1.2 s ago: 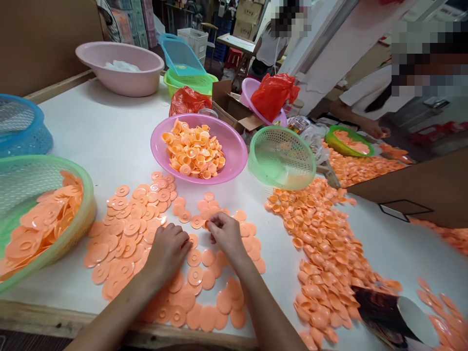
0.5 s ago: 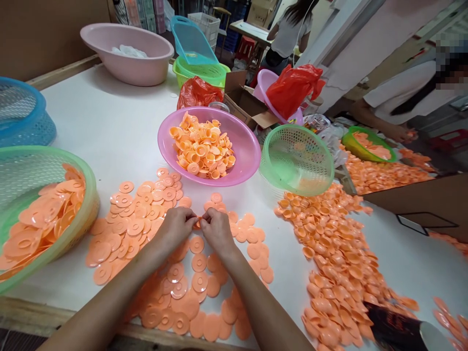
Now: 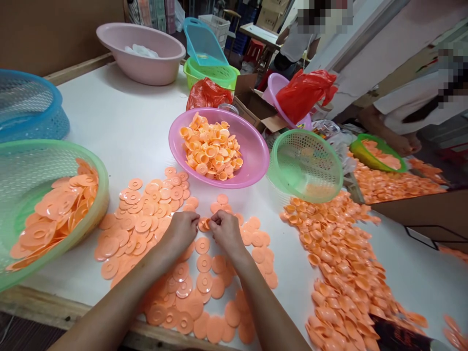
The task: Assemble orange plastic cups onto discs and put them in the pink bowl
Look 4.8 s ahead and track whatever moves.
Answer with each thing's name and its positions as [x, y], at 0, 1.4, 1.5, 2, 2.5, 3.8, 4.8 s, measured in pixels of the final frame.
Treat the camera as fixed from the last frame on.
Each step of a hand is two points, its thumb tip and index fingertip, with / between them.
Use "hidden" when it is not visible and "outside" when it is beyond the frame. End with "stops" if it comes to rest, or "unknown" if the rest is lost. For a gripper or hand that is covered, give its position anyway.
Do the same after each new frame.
small orange plastic cup: [204, 224] [218, 246] [223, 257] [237, 270] hidden hidden hidden
small orange plastic cup: hidden hidden hidden hidden hidden [211, 234] [297, 243]
left hand: [197, 220]/[202, 227] [218, 255]/[219, 241] [223, 264]/[224, 249] [242, 267]/[238, 257] unknown
right hand: [213, 222]/[211, 224] [226, 253]/[221, 249] [232, 260]/[228, 257] [244, 274]/[242, 276] [325, 262]/[317, 257] [220, 235]/[219, 238] [300, 243]/[292, 233]

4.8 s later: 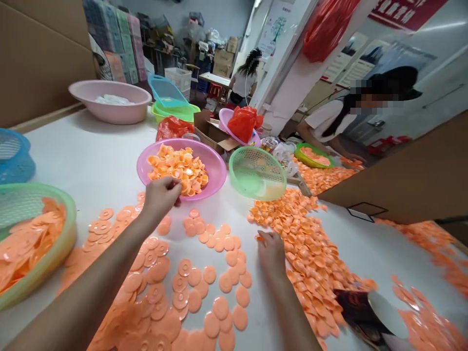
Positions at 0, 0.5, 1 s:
small orange plastic cup: [178, 182] [178, 261] [188, 248]
left hand: [183, 188]/[182, 187] [175, 267]/[181, 263] [182, 251]/[188, 250]
right hand: [261, 238]/[255, 231] [202, 257]/[200, 259] [194, 246]/[195, 249]

